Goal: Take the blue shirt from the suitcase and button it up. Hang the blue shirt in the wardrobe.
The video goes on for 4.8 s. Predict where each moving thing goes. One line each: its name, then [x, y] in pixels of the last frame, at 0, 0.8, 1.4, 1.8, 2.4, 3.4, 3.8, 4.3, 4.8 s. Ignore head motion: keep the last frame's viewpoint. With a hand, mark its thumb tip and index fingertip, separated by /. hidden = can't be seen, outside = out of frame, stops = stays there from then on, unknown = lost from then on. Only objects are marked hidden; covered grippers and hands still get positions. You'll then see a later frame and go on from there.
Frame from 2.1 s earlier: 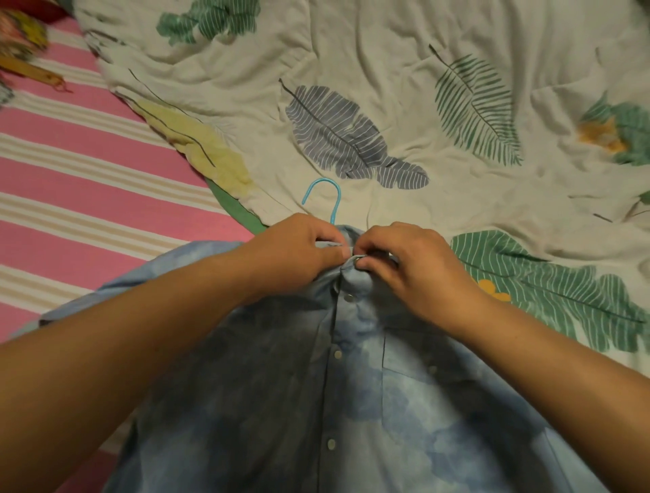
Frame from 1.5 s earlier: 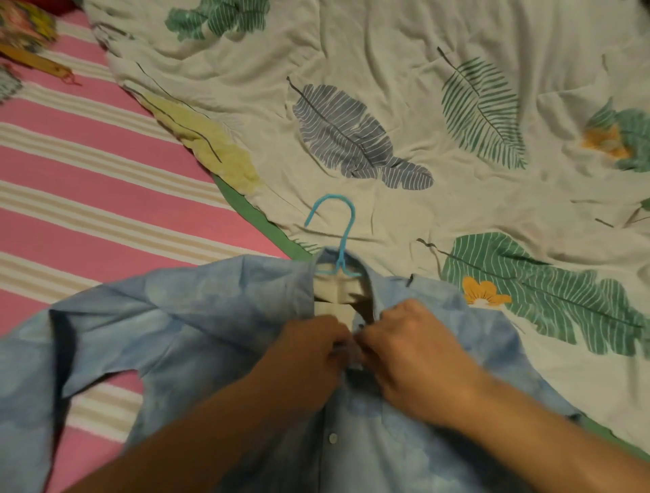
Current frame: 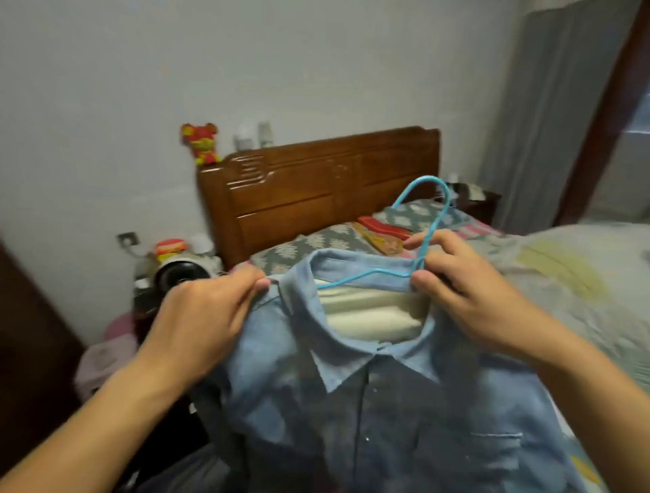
blue button-up shirt: [371, 417] outside outside outside outside outside outside hidden hidden
blue hanger: [414, 266] outside hidden hidden hidden hidden hidden hidden hidden
left hand: [270, 283]/[259, 291] outside unknown
right hand: [405, 271]/[404, 288] outside/[29, 373] outside outside outside outside outside unknown

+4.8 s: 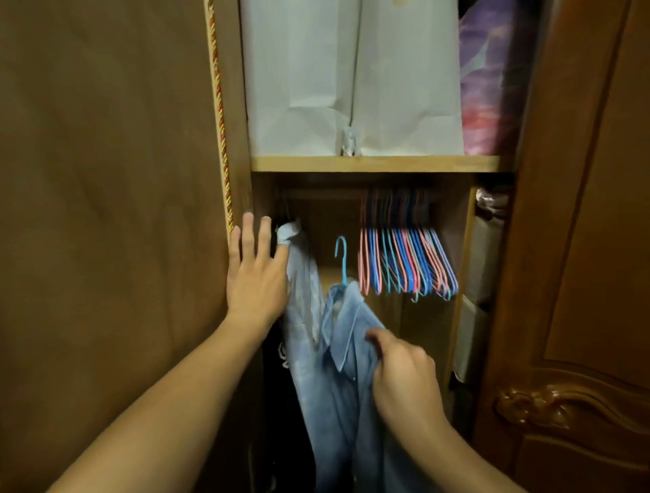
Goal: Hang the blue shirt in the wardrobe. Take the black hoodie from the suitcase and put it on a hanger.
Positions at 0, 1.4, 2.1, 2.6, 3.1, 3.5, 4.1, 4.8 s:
blue button-up shirt: [355, 396] [311, 333] [313, 330] [313, 330] [313, 330] hidden hidden hidden
blue hanger: [344, 274] [295, 208] [295, 208] [295, 208] hidden hidden hidden hidden
pink hanger: hidden hidden [355, 232] [360, 230] outside outside outside outside
left hand: [278, 276]/[276, 258] [267, 235]/[253, 204] [280, 256]/[264, 244] [276, 258]/[266, 253] outside/[412, 486] outside outside outside
right hand: [387, 358]/[367, 325] [276, 289]/[283, 262] [356, 249]/[360, 247] [367, 254]/[371, 254] outside unknown

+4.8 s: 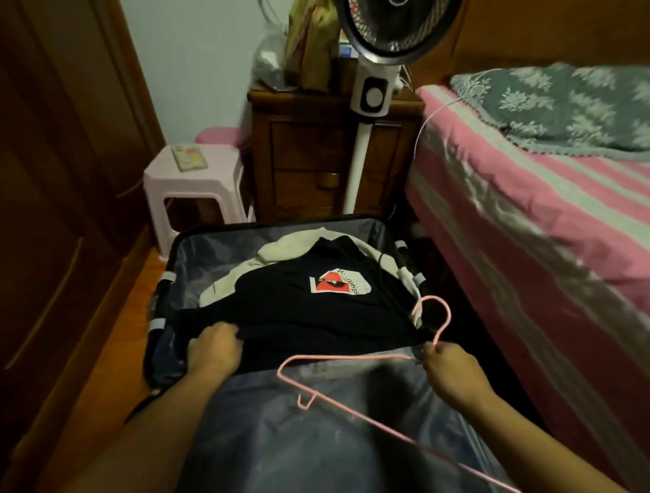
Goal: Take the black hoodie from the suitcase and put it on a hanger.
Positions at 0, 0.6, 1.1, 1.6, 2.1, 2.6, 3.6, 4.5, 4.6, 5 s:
pink hanger: [411, 358] [452, 335] [448, 329] [437, 329] [437, 342] [452, 326] [456, 351] [477, 362] [473, 361] [443, 366]
black hoodie: [310, 310] [309, 372] [317, 369] [310, 383] [308, 390] [298, 447] outside outside outside [289, 488]
left hand: [238, 338]/[236, 334] [290, 377]/[284, 366] [280, 417]/[290, 417] [276, 408]/[290, 360] [279, 371]/[281, 366] outside [312, 402]/[301, 383] [302, 376]/[282, 385] [341, 380]/[305, 378] [277, 367]/[282, 354]
right hand: [432, 348]/[428, 364] [475, 332]/[476, 346] [468, 326]/[466, 345] [458, 329]/[453, 342] [453, 337]/[450, 358] [468, 321]/[465, 341] [488, 343]/[498, 357] [497, 366]/[504, 379] [492, 371]/[497, 380] [469, 360]/[478, 373]

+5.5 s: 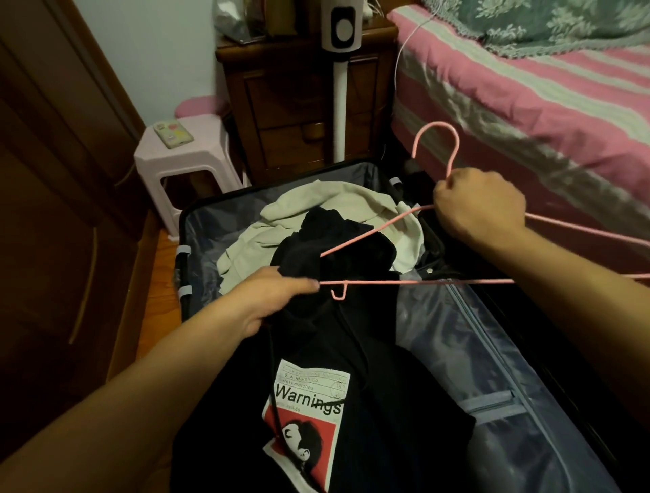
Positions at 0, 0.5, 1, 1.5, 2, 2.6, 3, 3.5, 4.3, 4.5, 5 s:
pink hanger: [425, 208] [386, 242] [365, 253] [407, 241] [410, 240] [359, 256] [358, 247] [288, 247] [258, 247] [301, 275] [285, 250]
black hoodie: [325, 386] [319, 387] [316, 382] [307, 362] [293, 369] [289, 387] [279, 388] [292, 391] [294, 380] [301, 380] [303, 388]
left hand: [316, 284]/[311, 283] [255, 256]/[253, 263] [297, 228]/[308, 237] [257, 269]/[272, 246] [212, 250]/[218, 259] [249, 312]/[255, 320] [261, 268]/[267, 264] [240, 265]/[236, 267] [198, 269]/[209, 261] [236, 288]/[253, 277] [231, 262]/[239, 260]
right hand: [446, 176]/[451, 189] [401, 220]/[409, 233] [371, 230]/[379, 244] [413, 228]/[406, 246] [399, 234]/[407, 256] [353, 243]/[361, 263] [352, 234]/[355, 257] [319, 245]/[325, 250] [443, 265]/[445, 260] [433, 209]/[421, 202] [387, 309]/[395, 319]

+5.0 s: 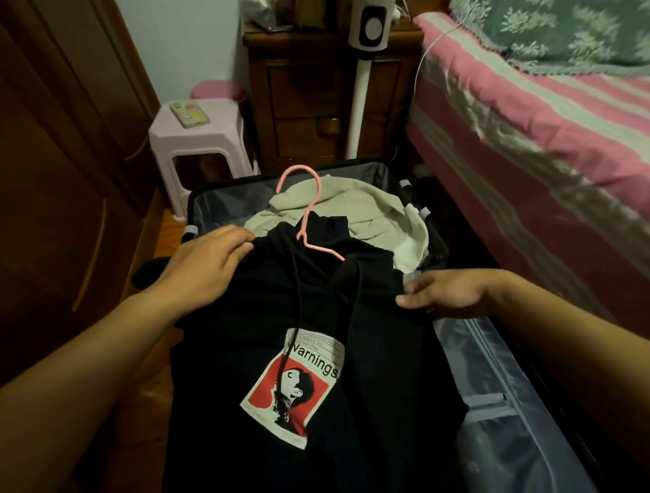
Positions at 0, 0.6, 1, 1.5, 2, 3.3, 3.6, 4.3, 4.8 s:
pink hanger: [303, 236] [349, 95] hidden hidden hidden hidden hidden hidden hidden
black hoodie: [310, 371] [343, 259] hidden hidden hidden hidden hidden hidden hidden
left hand: [249, 242]/[256, 242] [259, 93]/[269, 104] unknown
right hand: [396, 303]/[403, 313] [394, 108]/[363, 111] unknown

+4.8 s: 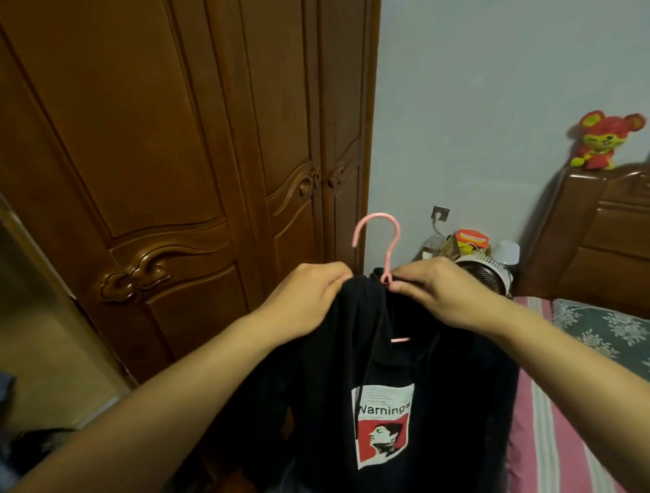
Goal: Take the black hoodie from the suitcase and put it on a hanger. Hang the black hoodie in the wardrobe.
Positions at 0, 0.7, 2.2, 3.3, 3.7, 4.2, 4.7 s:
pink hanger: [387, 276] [319, 304] [217, 285] outside outside outside outside
black hoodie: [381, 401] [330, 435] [272, 452] outside outside outside outside
left hand: [343, 275]/[348, 288] [256, 329]/[244, 332] [156, 333]/[157, 314] outside outside unknown
right hand: [388, 281]/[386, 284] [404, 317]/[408, 344] [192, 242]/[200, 264] outside outside outside outside

